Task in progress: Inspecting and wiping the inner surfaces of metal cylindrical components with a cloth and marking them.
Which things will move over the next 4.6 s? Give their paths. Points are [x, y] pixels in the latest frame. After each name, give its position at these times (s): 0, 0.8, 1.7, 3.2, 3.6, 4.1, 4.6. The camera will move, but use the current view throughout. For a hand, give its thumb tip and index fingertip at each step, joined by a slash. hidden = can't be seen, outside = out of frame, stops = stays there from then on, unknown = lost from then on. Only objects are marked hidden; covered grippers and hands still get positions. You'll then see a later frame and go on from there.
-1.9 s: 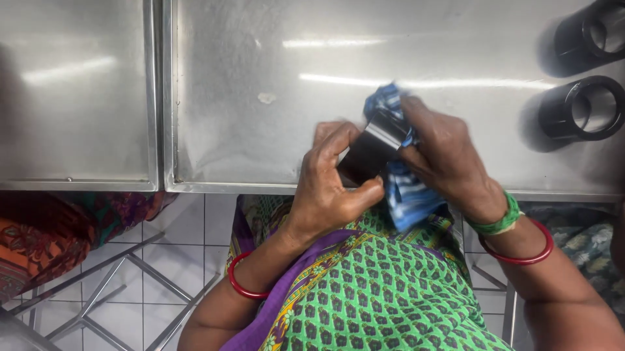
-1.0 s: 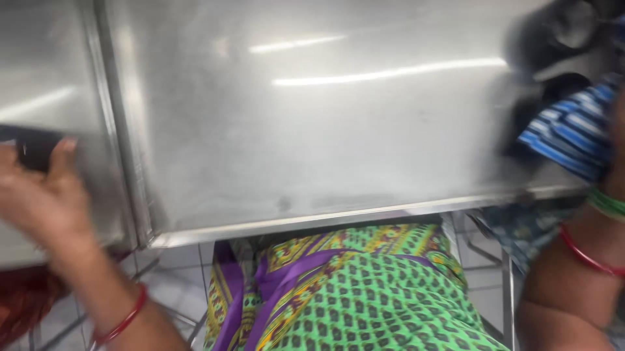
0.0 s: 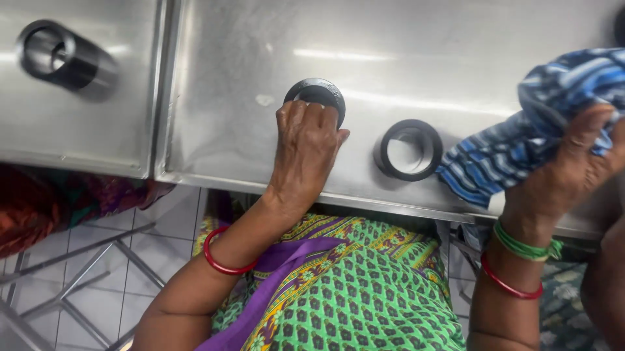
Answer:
blue striped cloth: [542, 122] [384, 171] [398, 155] [335, 171] [427, 172] [583, 153] [538, 159]
black metal cylinder: [314, 103] [358, 201] [355, 145] [170, 171] [177, 151] [107, 69] [144, 59]
left hand: [344, 135]/[335, 119] [327, 142]/[347, 164] [318, 119]/[354, 118] [259, 159]/[272, 116] [227, 137]/[227, 95] [126, 81]/[104, 68] [428, 182]/[418, 168]
right hand: [580, 124]/[595, 100] [373, 158]/[383, 182] [364, 158]/[371, 139] [327, 187]/[319, 171] [420, 171]/[418, 157] [604, 117]/[604, 113] [573, 140]/[548, 170]

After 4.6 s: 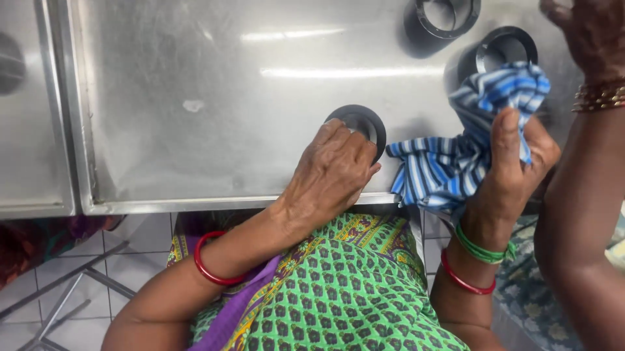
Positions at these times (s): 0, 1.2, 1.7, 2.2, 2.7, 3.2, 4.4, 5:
blue striped cloth: [478, 132] [347, 138] [378, 131] [421, 61] [409, 93] [432, 138] [364, 121] [395, 136]
black metal cylinder: [355, 134] [245, 259] [246, 151] outside outside stops
black metal cylinder: [441, 20] [441, 20] [441, 20] [439, 32] [379, 81] [339, 101] [366, 168] [345, 147]
left hand: [378, 166]/[366, 153] [279, 114]/[313, 114] [224, 116]/[228, 96] [9, 99]/outside [349, 114]/[344, 67] [364, 137]/[354, 123] [343, 108]/[348, 109] [294, 97]/[344, 91]
right hand: [508, 109]/[489, 141] [360, 109]/[317, 126] [354, 113]/[361, 98] [391, 84]/[407, 68] [377, 114]/[395, 102] [429, 133]/[419, 120] [374, 105]/[365, 129] [374, 158]/[400, 130]

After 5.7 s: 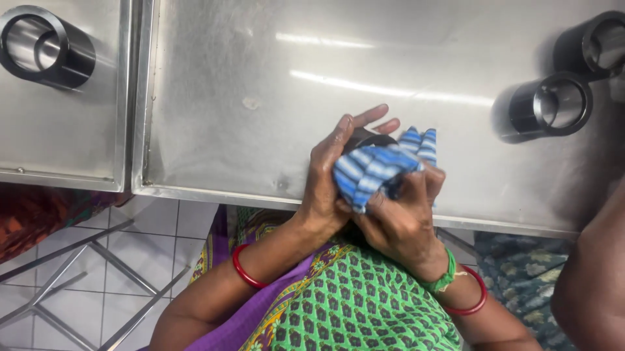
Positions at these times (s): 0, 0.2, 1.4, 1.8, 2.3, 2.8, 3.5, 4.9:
blue striped cloth: [381, 166] [406, 158] [441, 167] [422, 168] [402, 178] [394, 186] [417, 169] [433, 193]
black metal cylinder: [366, 151] [361, 171] [366, 162] [364, 158] [369, 170] [371, 173] [369, 153] [378, 181]
left hand: [338, 116]/[381, 107] [337, 120]/[383, 114] [333, 123]/[383, 118] [327, 119]/[384, 121] [347, 119]/[394, 134] [358, 127]/[401, 141] [349, 126]/[388, 126] [372, 145]/[398, 140]
right hand: [347, 201]/[355, 179] [378, 174]/[391, 162] [451, 153]/[441, 163] [392, 182]/[409, 156] [382, 199]/[393, 176] [374, 213]/[382, 188] [400, 178]/[403, 172] [415, 169]/[417, 165]

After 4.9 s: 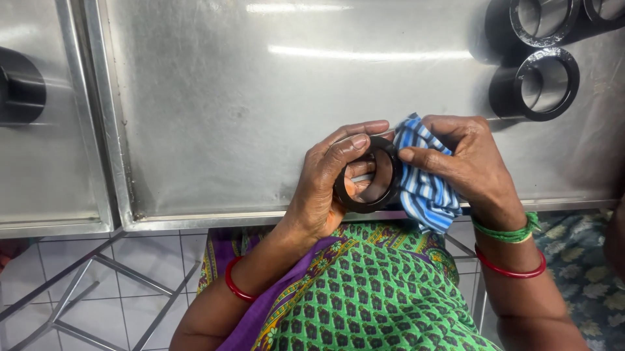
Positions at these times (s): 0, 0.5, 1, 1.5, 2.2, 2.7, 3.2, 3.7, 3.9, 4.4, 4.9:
blue striped cloth: [426, 177] [428, 179] [429, 177] [420, 166] [453, 147] [430, 140] [402, 102] [389, 114] [372, 117] [341, 86] [341, 86]
black metal cylinder: [368, 175] [373, 177] [370, 178] [328, 167] [135, 211] [92, 204] [49, 169] [81, 156] [100, 163] stops
left hand: [356, 138]/[383, 127] [367, 144]/[390, 134] [359, 151]/[388, 134] [296, 159]/[337, 120] [94, 237]/[59, 215] [39, 234]/[10, 214] [15, 190]/outside [40, 176]/outside [21, 154]/outside outside [9, 123]/outside
right hand: [404, 155]/[405, 150] [406, 157]/[412, 156] [415, 153]/[413, 150] [422, 141]/[418, 146] [440, 124]/[446, 120] [412, 123]/[416, 121] [386, 89]/[398, 92] [364, 97]/[379, 88] [340, 99]/[350, 88] [324, 94]/[326, 56] [2, 115]/[15, 78]

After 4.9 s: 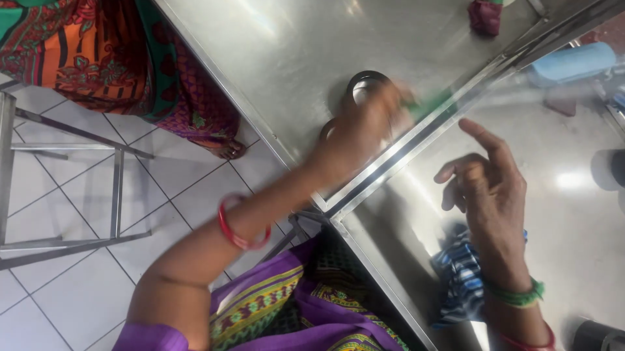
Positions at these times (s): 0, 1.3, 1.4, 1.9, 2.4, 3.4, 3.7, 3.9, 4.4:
black metal cylinder: [369, 91] [369, 91] [369, 91] [369, 91] [369, 91] [369, 91] [369, 91] [369, 91] [370, 36]
black metal cylinder: [337, 137] [372, 147] [373, 145] [374, 140] [376, 136] [364, 139] [364, 131] [361, 130] [388, 81]
grey marker with green tip: [444, 99] [459, 74] [456, 73] [459, 79] [497, 92] [430, 6] [420, 9] outside [594, 203]
green marker cap: [418, 108] [379, 171] [380, 169] [379, 166] [376, 168] [370, 165] [369, 156] [366, 157] [402, 103]
left hand: [397, 115]/[406, 96] [395, 186]/[365, 178] [396, 185]/[365, 178] [397, 183]/[366, 177] [390, 180]/[363, 178] [348, 174]/[375, 162] [355, 169]/[376, 154] [353, 173]/[375, 155] [381, 98]/[401, 99]
right hand: [474, 163]/[462, 135] [405, 101]/[410, 109] [400, 101]/[408, 109] [408, 100]/[415, 110] [491, 104]/[474, 120] [384, 31]/[393, 45] [378, 36]/[388, 46] [421, 25]/[417, 34] [564, 190]/[545, 199]

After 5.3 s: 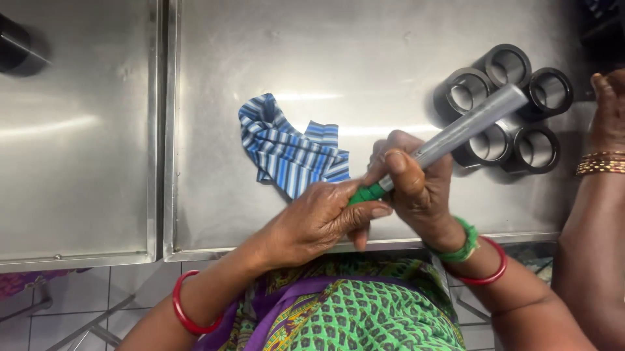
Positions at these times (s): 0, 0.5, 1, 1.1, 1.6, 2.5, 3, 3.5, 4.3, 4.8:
blue striped cloth: [291, 151] [291, 151] [308, 168] [343, 170] [474, 198] [524, 197] [445, 156] [367, 137] [370, 72] [367, 141]
black metal cylinder: [482, 144] [482, 144] [482, 144] [482, 144] [482, 144] [476, 146] [387, 161] [337, 186] stops
black metal cylinder: [463, 96] [463, 96] [463, 96] [463, 96] [463, 96] [464, 96] [372, 103] [340, 133] stops
black metal cylinder: [504, 68] [504, 68] [504, 68] [504, 68] [504, 68] [514, 74] [417, 76] [378, 95] stops
black metal cylinder: [545, 94] [545, 94] [545, 94] [545, 94] [545, 94] [544, 114] [464, 103] [421, 123] stops
black metal cylinder: [532, 150] [532, 150] [532, 150] [532, 150] [532, 150] [531, 145] hidden hidden [374, 185] [374, 185]
grey marker with green tip: [451, 138] [168, 33] [100, 118] [100, 118] hidden hidden hidden hidden hidden hidden
green marker cap: [365, 196] [158, 85] [112, 161] [112, 161] hidden hidden hidden hidden hidden hidden
left hand: [379, 208]/[379, 187] [172, 83]/[152, 93] [296, 158]/[284, 120] [319, 165]/[324, 131] [489, 169]/[487, 156] [516, 151]/[530, 112] [420, 147]/[439, 114] [324, 83]/[335, 75] [276, 64]/[290, 65] [256, 62]/[273, 70]
right hand: [397, 152]/[378, 176] [342, 164]/[343, 153] [316, 161]/[319, 149] [350, 155]/[350, 153] [458, 219]/[454, 172] [531, 168]/[526, 163] [428, 175]/[439, 163] [371, 163]/[370, 132] [365, 104]/[368, 92] [375, 186]/[376, 174]

